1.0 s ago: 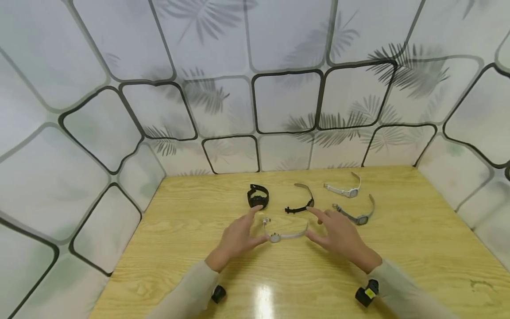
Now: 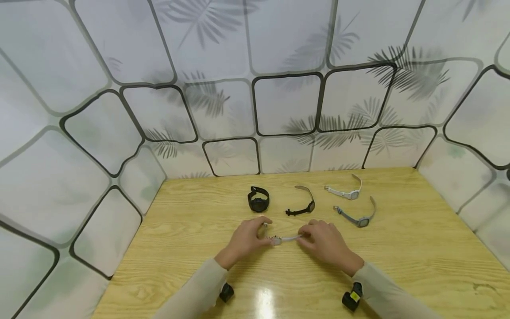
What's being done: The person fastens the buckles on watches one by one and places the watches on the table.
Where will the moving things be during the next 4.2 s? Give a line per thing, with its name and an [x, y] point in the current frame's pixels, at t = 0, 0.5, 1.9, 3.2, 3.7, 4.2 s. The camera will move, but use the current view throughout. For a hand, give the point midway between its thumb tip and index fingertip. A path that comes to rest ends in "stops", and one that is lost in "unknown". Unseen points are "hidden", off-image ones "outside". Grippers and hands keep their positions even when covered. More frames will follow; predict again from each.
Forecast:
white watch with round face: [278, 239] [279, 240] [283, 231] stops
left hand: [274, 231] [272, 233] [274, 222] [274, 212] stops
right hand: [297, 237] [296, 236] [301, 223] [302, 221] [300, 219] [299, 210]

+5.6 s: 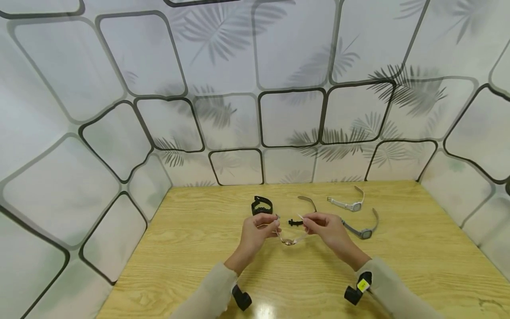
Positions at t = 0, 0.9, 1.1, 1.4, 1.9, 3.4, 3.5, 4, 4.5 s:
left hand: [279, 220] [281, 222] [282, 224] [287, 223] [288, 224] [291, 226] stops
right hand: [302, 219] [301, 222] [299, 223] [295, 223] [292, 223] [292, 228] stops

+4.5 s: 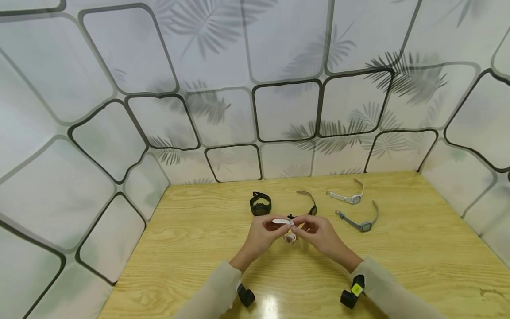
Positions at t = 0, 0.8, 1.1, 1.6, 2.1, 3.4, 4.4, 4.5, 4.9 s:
white watch with round face: [290, 229] [288, 228] [286, 216] [283, 218] [284, 219] stops
right hand: [291, 226] [292, 226] [294, 214] [283, 216] [289, 212] [293, 212] stops

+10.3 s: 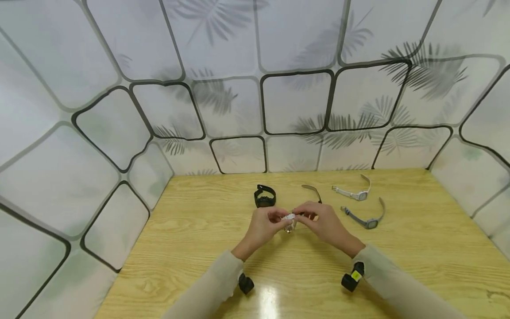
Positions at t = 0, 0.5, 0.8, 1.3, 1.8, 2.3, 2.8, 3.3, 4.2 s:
white watch with round face: [290, 222] [290, 223] [290, 222] [291, 220] [291, 221] [292, 220] [289, 222] [284, 223] [278, 230]
left hand: [291, 219] [292, 219] [291, 216] [289, 211] [288, 211] [291, 218] [288, 221] [282, 221] [277, 226]
right hand: [292, 217] [293, 219] [294, 216] [295, 218] [293, 220] [294, 217] [291, 220] [287, 223] [278, 227]

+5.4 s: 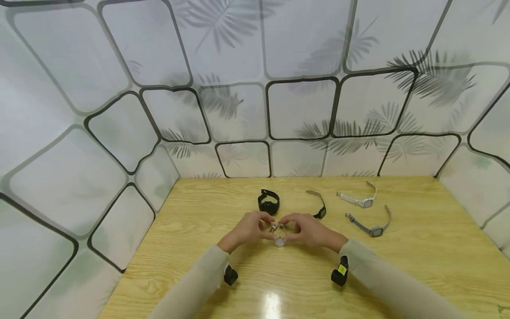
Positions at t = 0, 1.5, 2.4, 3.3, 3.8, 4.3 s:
left hand: [276, 229] [263, 200] [264, 204] [263, 204] [264, 201] [263, 200]
right hand: [280, 231] [273, 199] stops

